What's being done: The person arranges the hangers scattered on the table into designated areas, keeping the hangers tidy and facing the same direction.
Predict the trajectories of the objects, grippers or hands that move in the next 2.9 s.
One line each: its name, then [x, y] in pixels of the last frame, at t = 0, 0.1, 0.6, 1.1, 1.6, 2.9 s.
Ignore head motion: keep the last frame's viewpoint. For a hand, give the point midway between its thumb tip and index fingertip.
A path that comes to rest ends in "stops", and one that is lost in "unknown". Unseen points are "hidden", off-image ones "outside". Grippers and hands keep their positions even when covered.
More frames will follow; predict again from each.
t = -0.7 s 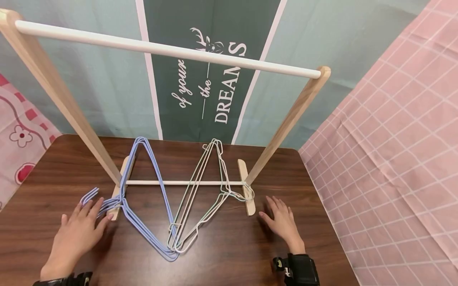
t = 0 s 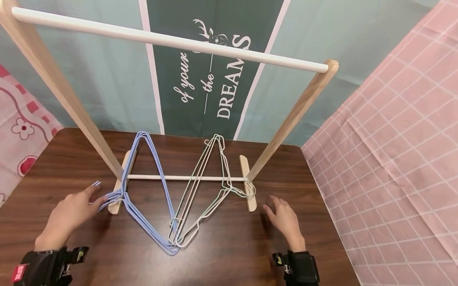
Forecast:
left hand: [103, 194] [104, 191] [107, 168] [110, 161] stops
right hand: [273, 203] [272, 204] [266, 206] [258, 212] [253, 211] [245, 204]

